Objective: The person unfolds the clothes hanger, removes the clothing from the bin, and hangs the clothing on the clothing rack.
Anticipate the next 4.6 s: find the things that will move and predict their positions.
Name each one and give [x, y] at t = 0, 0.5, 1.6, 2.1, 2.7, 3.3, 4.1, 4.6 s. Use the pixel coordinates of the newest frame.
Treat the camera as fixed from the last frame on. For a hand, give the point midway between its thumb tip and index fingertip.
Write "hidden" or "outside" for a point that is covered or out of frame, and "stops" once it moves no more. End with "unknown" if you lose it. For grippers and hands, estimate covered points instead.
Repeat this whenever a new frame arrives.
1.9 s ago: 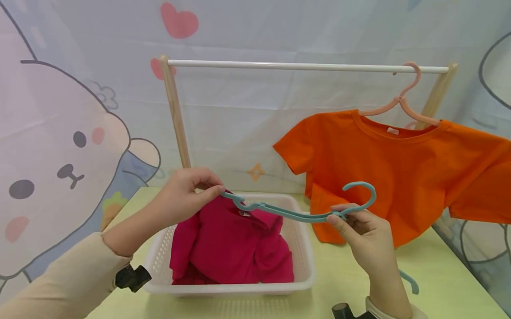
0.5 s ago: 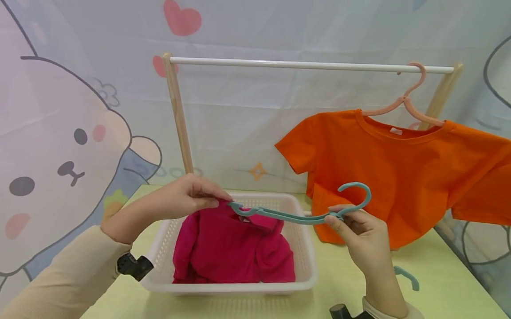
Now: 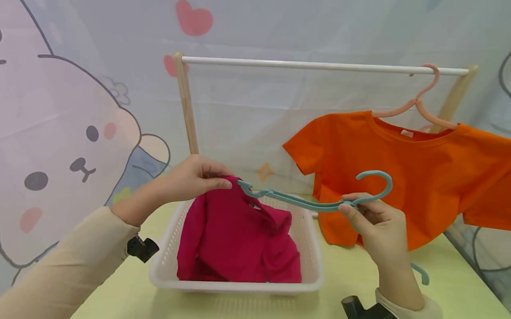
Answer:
teal plastic clothes hanger: [352, 204] [347, 178] [317, 180] [307, 182] [301, 185] [302, 187] [298, 191] [295, 190]
left hand: [233, 184] [241, 176] [257, 183] [267, 190] [278, 194] [271, 197] [274, 203] [282, 199]
right hand: [335, 201] [329, 178] [303, 182] [292, 184] [287, 186] [287, 188] [284, 191] [282, 190]

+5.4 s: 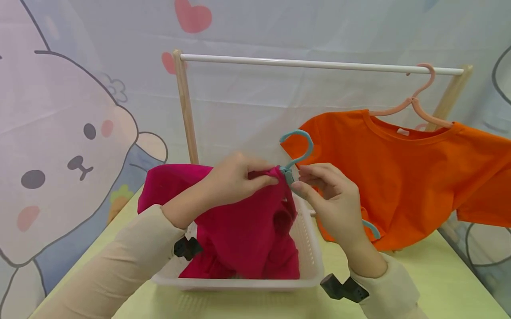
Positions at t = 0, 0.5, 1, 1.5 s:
teal plastic clothes hanger: [286, 169] [282, 140] [286, 138] [290, 144]
magenta T-shirt: [241, 227] [240, 211] [243, 211] [247, 215]
left hand: [276, 181] [273, 153] [276, 151] [281, 157]
right hand: [290, 181] [282, 204] [285, 199] [289, 196]

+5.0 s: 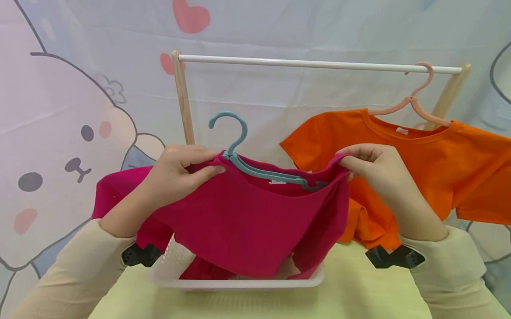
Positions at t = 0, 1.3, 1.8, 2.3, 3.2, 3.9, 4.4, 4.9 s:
teal plastic clothes hanger: [229, 154] [237, 163] [269, 171] [266, 168] [263, 170] [260, 172] [263, 177] [265, 180]
magenta T-shirt: [240, 222] [250, 227] [258, 231] [261, 231] [256, 233] stops
left hand: [225, 164] [234, 172] [261, 180] [261, 177] [257, 178] [255, 180] [258, 184] [259, 187]
right hand: [330, 157] [338, 158] [316, 164] [309, 175] [305, 195] [305, 204] [298, 202] [297, 204]

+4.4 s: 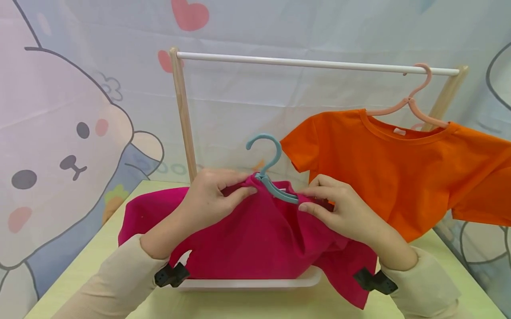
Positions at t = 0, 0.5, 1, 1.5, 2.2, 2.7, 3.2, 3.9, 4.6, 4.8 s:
teal plastic clothes hanger: [262, 176] [264, 180] [271, 176] [283, 170] [293, 166] [296, 167] [306, 164] [297, 165] [285, 151] [287, 150]
left hand: [256, 183] [257, 186] [247, 191] [226, 191] [183, 186] [177, 187] [160, 185] [203, 180] [205, 174] [199, 172]
right hand: [296, 202] [295, 203] [303, 199] [313, 195] [320, 193] [322, 193] [328, 191] [323, 191] [314, 177] [315, 175]

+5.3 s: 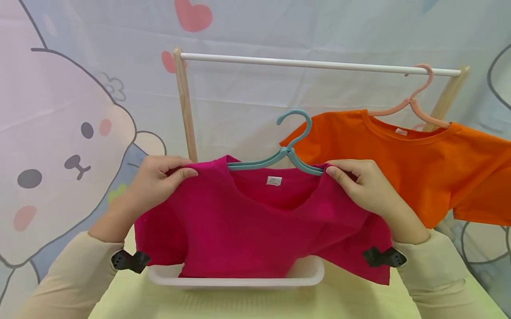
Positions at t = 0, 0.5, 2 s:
teal plastic clothes hanger: [287, 150] [286, 146] [305, 117]
magenta T-shirt: [257, 223] [256, 219] [264, 205]
left hand: [200, 172] [197, 166] [176, 173]
right hand: [320, 170] [323, 170] [336, 154]

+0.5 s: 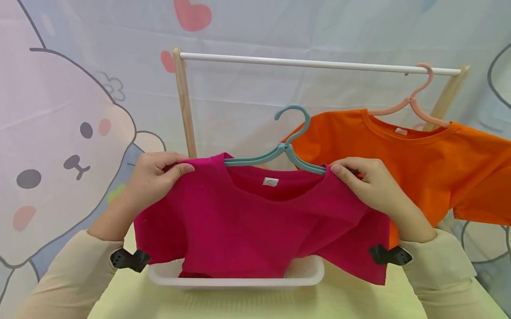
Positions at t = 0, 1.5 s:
teal plastic clothes hanger: [286, 146] [305, 117]
magenta T-shirt: [255, 219] [264, 205]
left hand: [197, 166] [175, 173]
right hand: [323, 169] [336, 154]

